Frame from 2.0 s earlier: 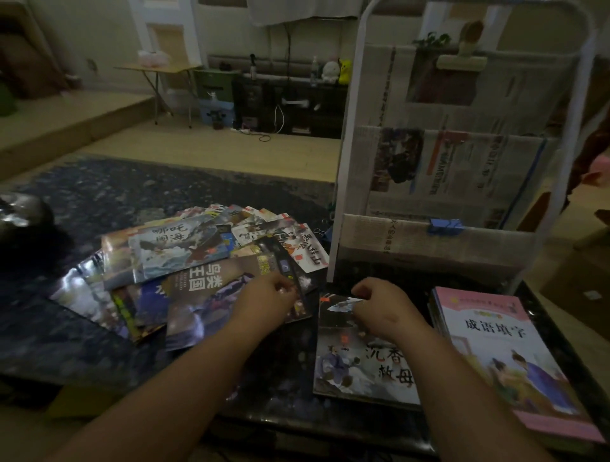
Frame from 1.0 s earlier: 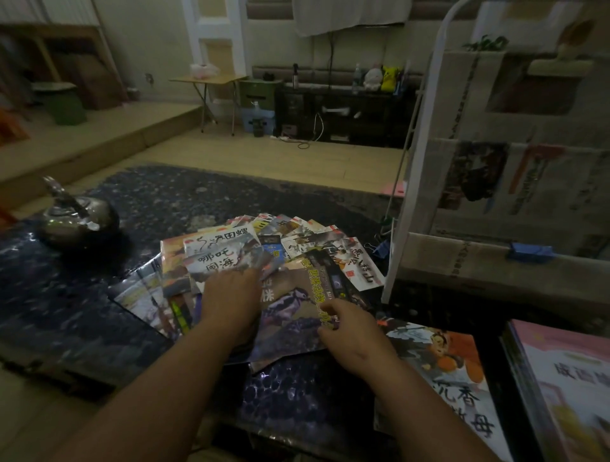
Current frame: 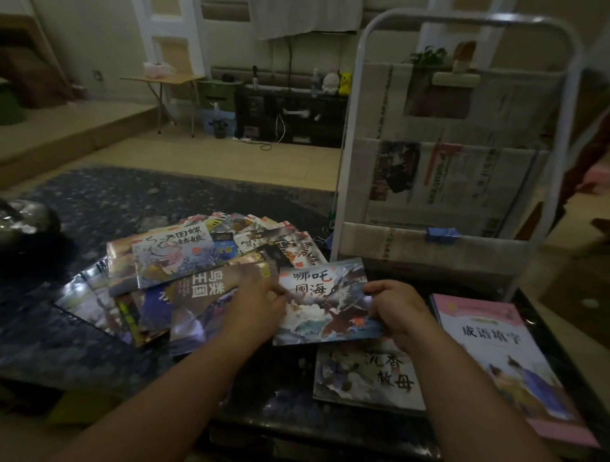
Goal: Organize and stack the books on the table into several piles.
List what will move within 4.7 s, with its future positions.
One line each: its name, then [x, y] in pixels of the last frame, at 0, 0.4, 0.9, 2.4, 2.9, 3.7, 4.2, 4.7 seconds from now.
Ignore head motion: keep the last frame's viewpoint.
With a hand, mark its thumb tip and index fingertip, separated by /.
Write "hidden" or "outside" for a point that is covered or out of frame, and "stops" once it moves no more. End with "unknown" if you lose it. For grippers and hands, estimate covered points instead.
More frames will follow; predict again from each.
blue sea picture book (哪吒闹海): [326, 302] [360, 334] [372, 352] [356, 357] stops
white and blue picture book (田螺姑娘): [175, 253] [175, 253] [175, 253] [175, 253] [170, 251] [235, 265] [301, 295] [355, 322]
left hand: [283, 290]/[287, 296] [309, 322]/[319, 312] [320, 332]/[329, 327] [276, 296]/[280, 282] [216, 281]/[202, 256] [252, 277]/[246, 279] [304, 316]/[303, 307] [306, 310]/[309, 299]
right hand: [371, 314]/[358, 292] [396, 332]/[397, 332] [402, 348]/[414, 336] [331, 303]/[333, 284] [277, 292]/[278, 273] [301, 278]/[304, 273] [345, 304]/[335, 287] [401, 314]/[387, 308]

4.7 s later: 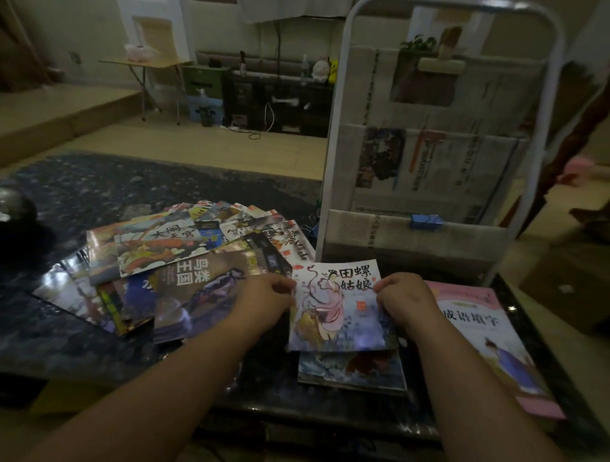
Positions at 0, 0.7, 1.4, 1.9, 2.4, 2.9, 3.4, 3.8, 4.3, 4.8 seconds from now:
white and blue picture book (田螺姑娘): [339, 307] [353, 335] [352, 337] [339, 334] stops
Monkey King picture book (大闹天宫): [159, 244] [159, 244] [159, 244] [159, 244] [158, 242] [152, 250] [181, 265] [250, 266] [322, 297] [352, 322]
left hand: [292, 297]/[295, 285] [305, 316]/[311, 300] [310, 315]/[313, 297] [287, 286]/[289, 282] [191, 266]/[185, 246] [179, 262]/[177, 245] [204, 261]/[206, 239] [257, 280]/[265, 266] [306, 305]/[301, 288] [313, 314]/[307, 303]
right hand: [385, 299]/[372, 293] [383, 332]/[387, 329] [373, 339]/[378, 313] [337, 304]/[340, 286] [260, 289]/[264, 262] [252, 291]/[254, 264] [265, 283]/[268, 266] [305, 266]/[305, 262] [358, 285]/[352, 268] [393, 298]/[378, 288]

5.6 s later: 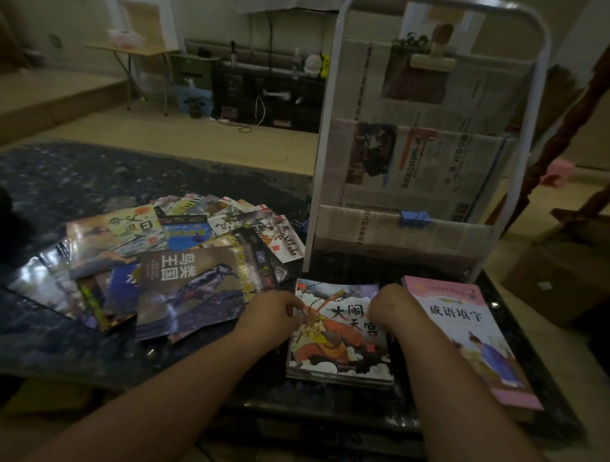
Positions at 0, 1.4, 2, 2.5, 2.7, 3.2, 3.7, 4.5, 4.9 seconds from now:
Monkey King picture book (大闹天宫): [339, 330] [320, 319] [320, 319] [320, 319] [320, 319] [320, 319] [320, 319] hidden hidden
orange and yellow picture book (夸父追日): [116, 239] [116, 239] [89, 226] [59, 234] [50, 226] [137, 222] [259, 276] [337, 324] [339, 328]
left hand: [304, 311]/[306, 300] [180, 260]/[179, 242] [132, 268]/[108, 235] [105, 254]/[104, 254] [95, 249]/[96, 243] [170, 246]/[169, 251] [276, 306]/[267, 301] [293, 306]/[294, 297] [299, 305]/[299, 299]
right hand: [376, 309]/[380, 311] [262, 271]/[264, 256] [203, 271]/[205, 250] [196, 269]/[200, 251] [196, 269]/[201, 251] [237, 251]/[239, 247] [314, 272]/[312, 258] [373, 307]/[372, 305] [373, 312]/[376, 306]

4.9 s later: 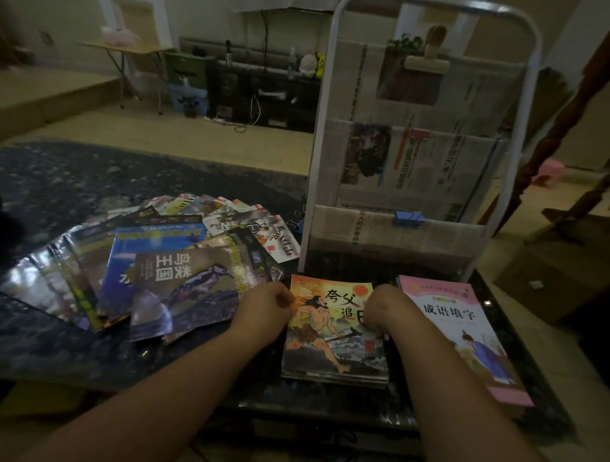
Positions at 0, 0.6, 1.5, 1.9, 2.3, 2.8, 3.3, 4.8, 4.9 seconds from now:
bird book (鸟类王国): [187, 291] [187, 291] [187, 291] [187, 291] [189, 289] [170, 267] [118, 266] [205, 325] [203, 325]
left hand: [294, 305]/[294, 299] [293, 305]/[293, 301] [294, 316]/[303, 298] [300, 314]/[305, 295] [263, 308]/[271, 280] [231, 283]/[223, 261] [190, 264]/[173, 260] [225, 313]/[225, 291] [214, 299]/[221, 283]
right hand: [368, 311]/[371, 306] [368, 318]/[370, 311] [363, 320]/[364, 309] [363, 316]/[369, 309] [327, 293]/[327, 274] [274, 276]/[279, 263] [246, 276]/[253, 265] [231, 325]/[248, 301] [234, 330]/[249, 299]

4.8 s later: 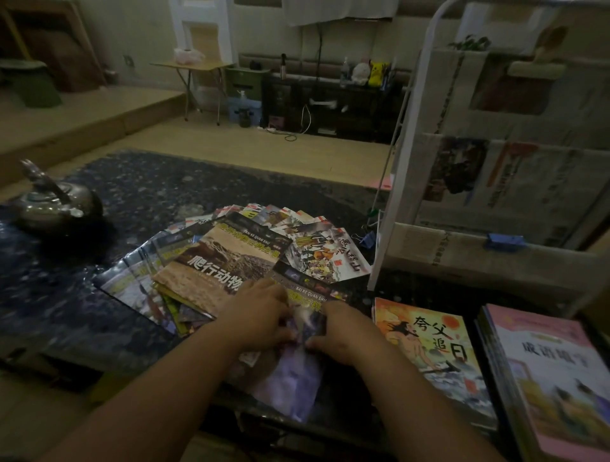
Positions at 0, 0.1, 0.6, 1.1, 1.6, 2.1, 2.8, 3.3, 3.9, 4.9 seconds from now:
bird book (鸟类王国): [286, 343] [285, 343] [303, 359] [305, 360] [305, 356] [303, 365] [303, 365] hidden hidden hidden
brown reptile book (爬行动物): [223, 265] [223, 265] [223, 265] [223, 265] [223, 261] [229, 257] [315, 293] [307, 350] [315, 360] [314, 367]
left hand: [299, 329]/[296, 306] [288, 314]/[293, 297] [304, 340]/[307, 302] [303, 329]/[305, 305] [255, 295]/[240, 260] [242, 285]/[243, 281] [310, 300]/[310, 297] [280, 313]/[280, 298] [282, 317]/[285, 298] [268, 298]/[263, 274]
right hand: [306, 343]/[321, 318] [310, 349]/[322, 317] [321, 360]/[326, 318] [314, 362]/[321, 315] [299, 342]/[311, 310] [296, 315]/[309, 288] [345, 300]/[332, 290] [335, 321]/[338, 303] [318, 364]/[319, 316] [311, 329]/[319, 304]

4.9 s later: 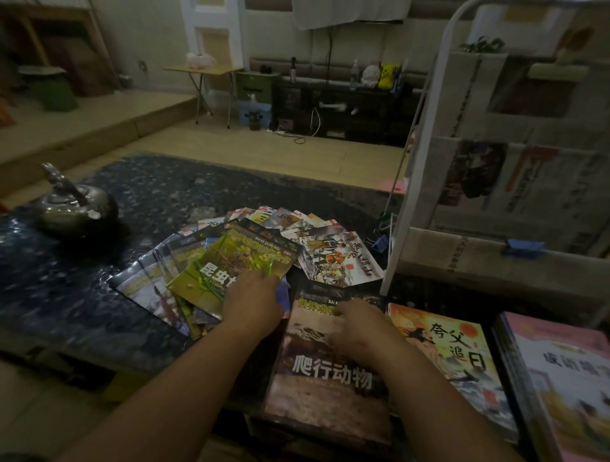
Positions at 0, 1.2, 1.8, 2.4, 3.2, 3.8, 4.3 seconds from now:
green insect book (昆虫世界): [235, 269] [324, 312] [328, 354] [329, 365] stops
brown reptile book (爬行动物): hidden [236, 271] [236, 271] [236, 271] [239, 268] [285, 279] [324, 322]
left hand: [280, 302]/[275, 278] [316, 291]/[316, 292] [288, 320]/[293, 291] [291, 343]/[291, 304] [269, 310]/[255, 269] [305, 301]/[304, 294] [296, 295]/[295, 292]
right hand: [324, 334]/[332, 309] [365, 302]/[351, 290] [342, 325]/[349, 294] [325, 372]/[331, 316] [320, 325]/[329, 298] [332, 290]/[333, 271] [362, 306]/[349, 305]

